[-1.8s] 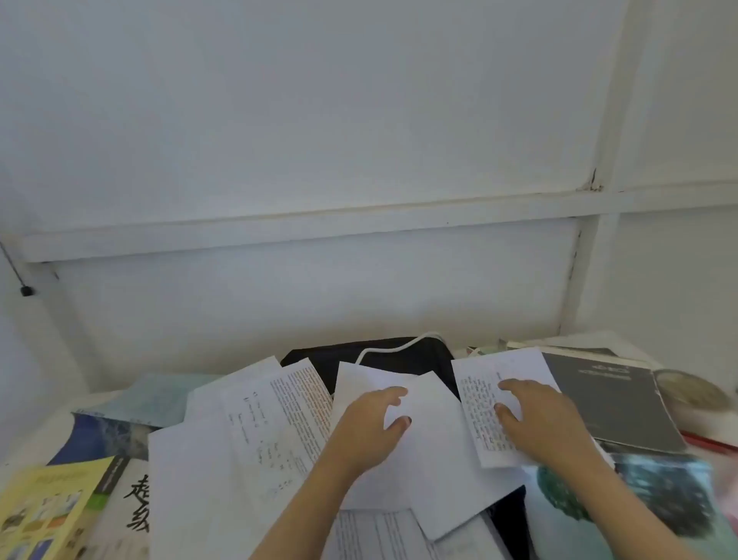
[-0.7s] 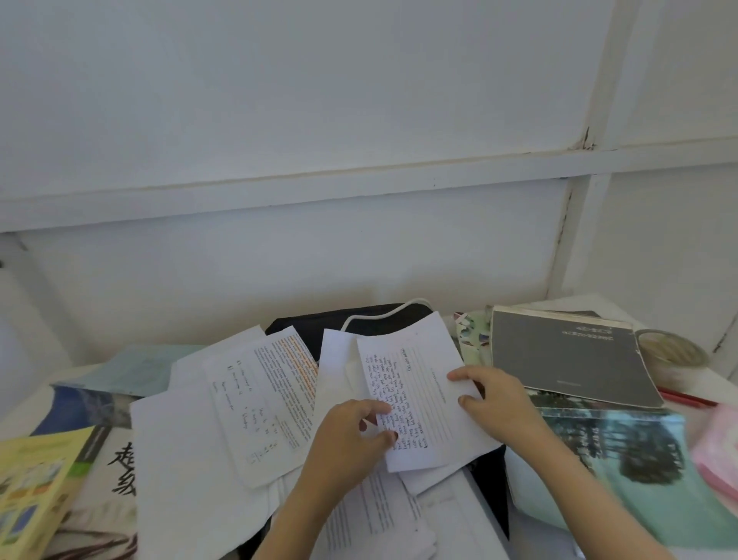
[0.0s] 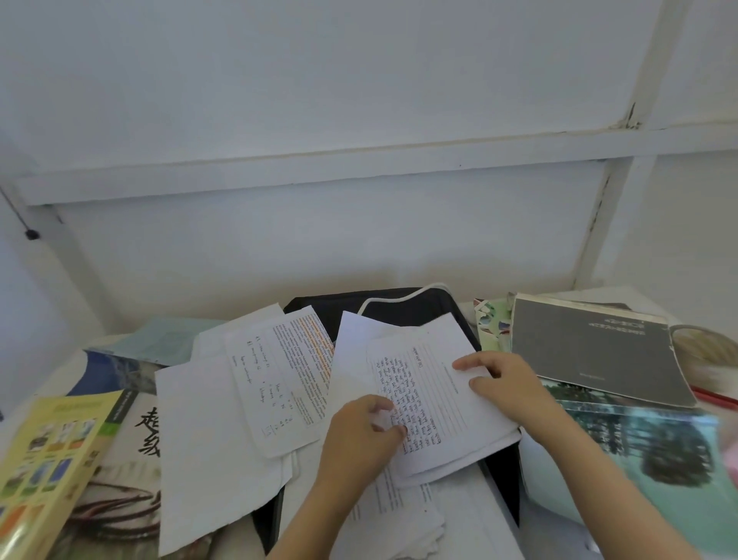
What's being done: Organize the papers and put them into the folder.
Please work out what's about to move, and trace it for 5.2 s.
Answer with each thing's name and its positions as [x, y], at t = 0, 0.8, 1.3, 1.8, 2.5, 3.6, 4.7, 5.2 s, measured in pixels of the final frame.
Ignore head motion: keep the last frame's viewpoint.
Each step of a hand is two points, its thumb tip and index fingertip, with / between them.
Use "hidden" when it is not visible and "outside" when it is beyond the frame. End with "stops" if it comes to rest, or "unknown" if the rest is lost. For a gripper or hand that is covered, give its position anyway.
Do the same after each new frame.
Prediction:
stack of white papers: [432, 398] [380, 385] [381, 360] [364, 360] [362, 364] [303, 380] [355, 479] [341, 480]
left hand: [405, 417]/[396, 396] [336, 398]/[347, 381] [339, 363]/[353, 347] [328, 384]/[347, 355] [325, 416]/[344, 395] [264, 398]/[276, 365] [314, 478]/[303, 434] [296, 474]/[287, 431]
right hand: [473, 376]/[452, 363] [416, 391]/[403, 368] [407, 380]/[406, 345] [409, 369]/[387, 336] [391, 397]/[372, 388] [337, 378]/[324, 363] [392, 454]/[385, 435] [373, 457]/[373, 439]

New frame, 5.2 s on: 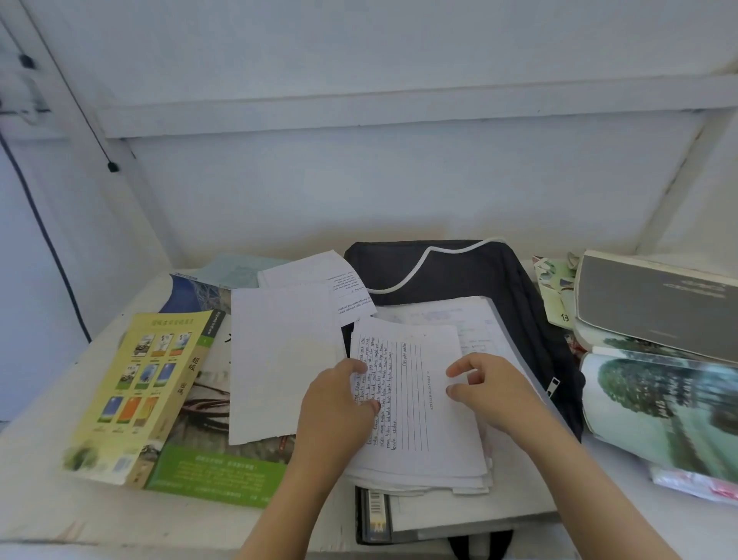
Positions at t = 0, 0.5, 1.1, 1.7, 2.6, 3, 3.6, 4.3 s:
stack of white papers: [415, 402] [415, 366] [432, 329] [413, 349] [295, 366] [297, 369] [310, 287] [323, 296]
left hand: [375, 392]/[364, 356] [368, 365]/[383, 342] [405, 322]/[388, 236] [381, 367]/[397, 338] [259, 380]/[266, 337] [263, 381]/[272, 345] [271, 310]/[261, 296] [277, 301]/[277, 287]
right hand: [445, 385]/[444, 370] [443, 367]/[436, 350] [461, 306]/[485, 237] [453, 352]/[433, 345] [324, 361]/[310, 342] [327, 350]/[310, 333] [339, 260]/[319, 250] [355, 276]/[336, 268]

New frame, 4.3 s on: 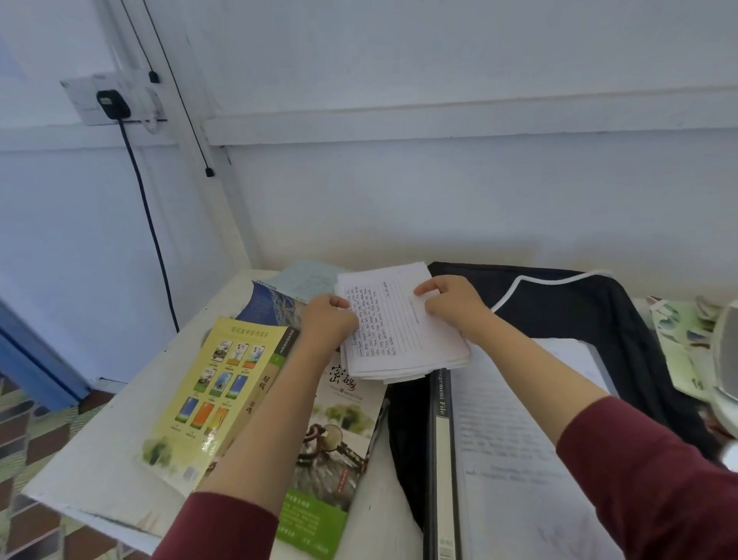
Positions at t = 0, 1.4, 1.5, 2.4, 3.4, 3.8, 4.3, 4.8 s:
stack of white papers: [398, 321] [590, 347] [587, 347] [590, 346] [725, 375] [697, 378] [603, 407] [568, 432]
clear-cover file folder: [525, 450] [525, 450] [525, 450] [525, 450] [526, 474] [547, 484] [416, 443] [416, 450]
left hand: [350, 320]/[351, 306] [553, 321]/[556, 248] [551, 321]/[548, 249] [514, 369]/[559, 355] [736, 540]/[700, 469] [576, 451]/[621, 466] [261, 434]/[309, 406] [236, 440]/[254, 426]
right hand: [434, 303]/[414, 292] [626, 315]/[665, 249] [621, 319]/[690, 244] [634, 399]/[603, 378] outside outside/[736, 375] [653, 415]/[639, 391] [613, 445]/[588, 427]

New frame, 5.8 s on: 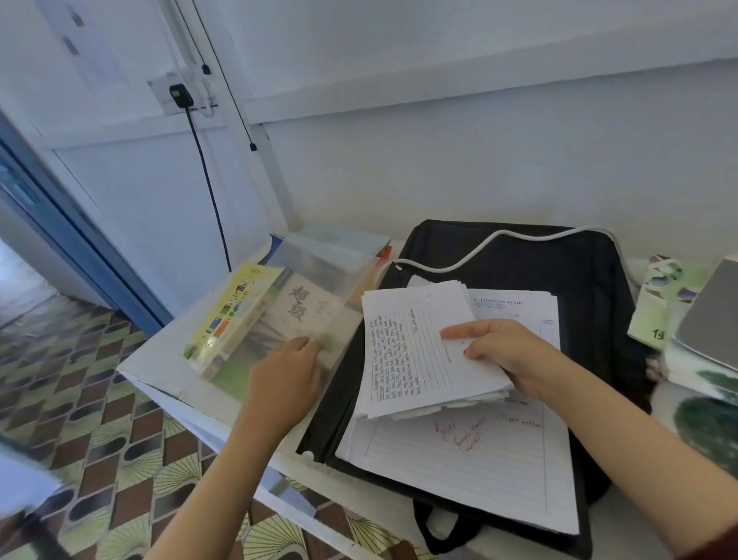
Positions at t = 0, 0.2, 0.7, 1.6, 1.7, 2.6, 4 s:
stack of white papers: [427, 349] [418, 337] [372, 327] [299, 310] [297, 308] [282, 304] [282, 310]
clear-cover file folder: [392, 393] [395, 400] [401, 403] [397, 374] [394, 374] [392, 364] [410, 375]
left hand: [316, 353]/[324, 330] [318, 384]/[314, 323] [308, 443]/[297, 369] [311, 416]/[292, 339] [311, 414]/[292, 336] [307, 410]/[288, 335] [224, 356]/[205, 341]
right hand: [462, 355]/[438, 338] [455, 340]/[431, 324] [410, 331]/[386, 306] [341, 327]/[327, 301] [336, 329]/[324, 302] [321, 329]/[330, 309] [469, 348]/[473, 322]

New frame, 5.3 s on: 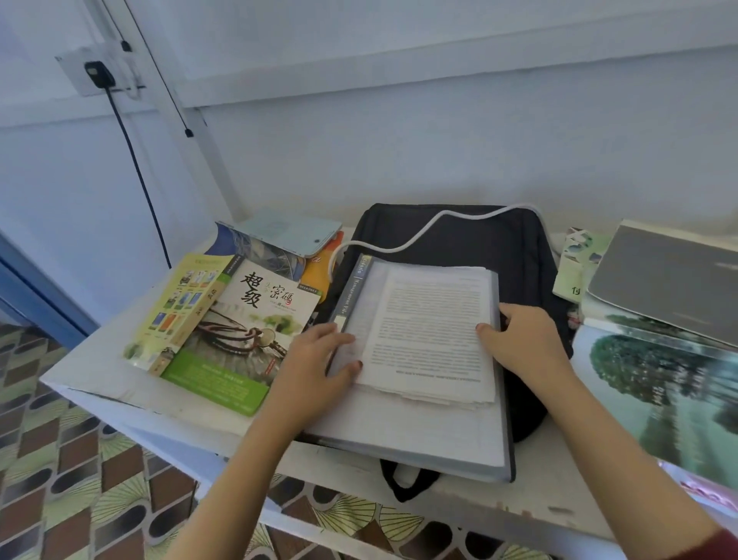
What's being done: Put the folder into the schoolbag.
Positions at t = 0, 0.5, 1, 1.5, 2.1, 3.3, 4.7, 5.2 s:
stack of white papers: [430, 331] [428, 339] [429, 366] [449, 476] outside outside [390, 466] [372, 388]
clear-cover file folder: [409, 364] [400, 367] [394, 393] [397, 487] outside [307, 551] [332, 487] [334, 416]
black schoolbag with white trim: [455, 254] [455, 254] [455, 254] [455, 254] [455, 254] [480, 276] [476, 289] [469, 278]
left hand: [357, 361]/[354, 334] [347, 330]/[352, 314] [351, 336]/[375, 313] [371, 392]/[395, 391] [355, 432]/[387, 401] [375, 355]/[403, 326] [383, 300]/[426, 280] [381, 289]/[413, 261]
right hand: [479, 320]/[480, 322] [465, 335]/[481, 307] [457, 399]/[480, 341] [456, 540]/[523, 486] outside outside [403, 515]/[460, 455] [400, 418]/[420, 366]

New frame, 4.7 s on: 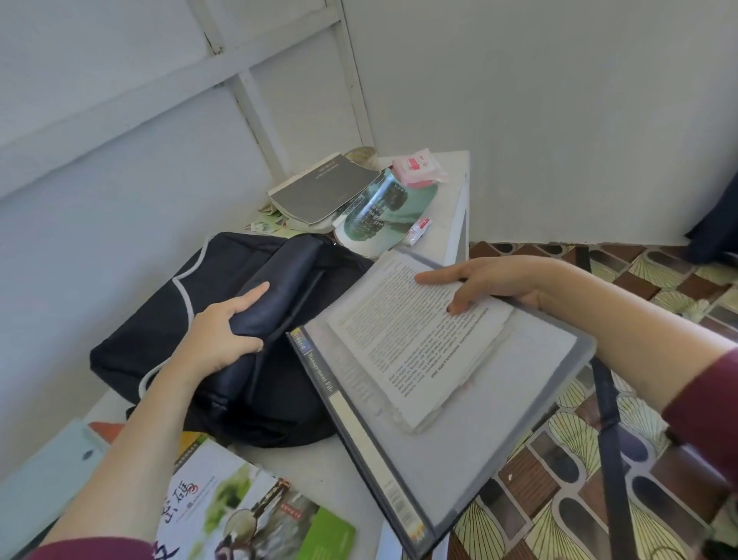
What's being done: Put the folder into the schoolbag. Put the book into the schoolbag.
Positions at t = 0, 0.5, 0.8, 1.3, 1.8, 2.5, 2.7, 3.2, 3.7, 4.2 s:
stack of white papers: [417, 335] [352, 354] [349, 355] [351, 354] [326, 339] [306, 328] [294, 328] [287, 326] [279, 331] hidden
clear-cover file folder: [432, 381] [373, 390] [370, 391] [370, 392] [341, 368] [322, 356] [308, 350] [300, 347] [292, 347] [307, 345]
black schoolbag with white trim: [236, 335] [222, 331] [219, 333] [229, 335] [231, 332] [235, 337] [246, 334] [253, 336] [255, 337] [277, 338]
left hand: [260, 342]/[273, 281] [251, 333]/[259, 271] [256, 338]/[263, 275] [259, 343]/[266, 280] [255, 342]/[262, 278] [250, 338]/[260, 272] [247, 338]/[256, 272] [244, 338]/[250, 270] [248, 339]/[259, 272] [290, 299]/[291, 276]
right hand: [450, 312]/[414, 282] [386, 319]/[344, 307] [373, 307]/[352, 291] [452, 340]/[431, 311] [408, 298]/[395, 278] [370, 332]/[369, 295] [346, 327]/[345, 298] [342, 347]/[336, 314] [321, 344]/[318, 317] [356, 282]/[347, 277]

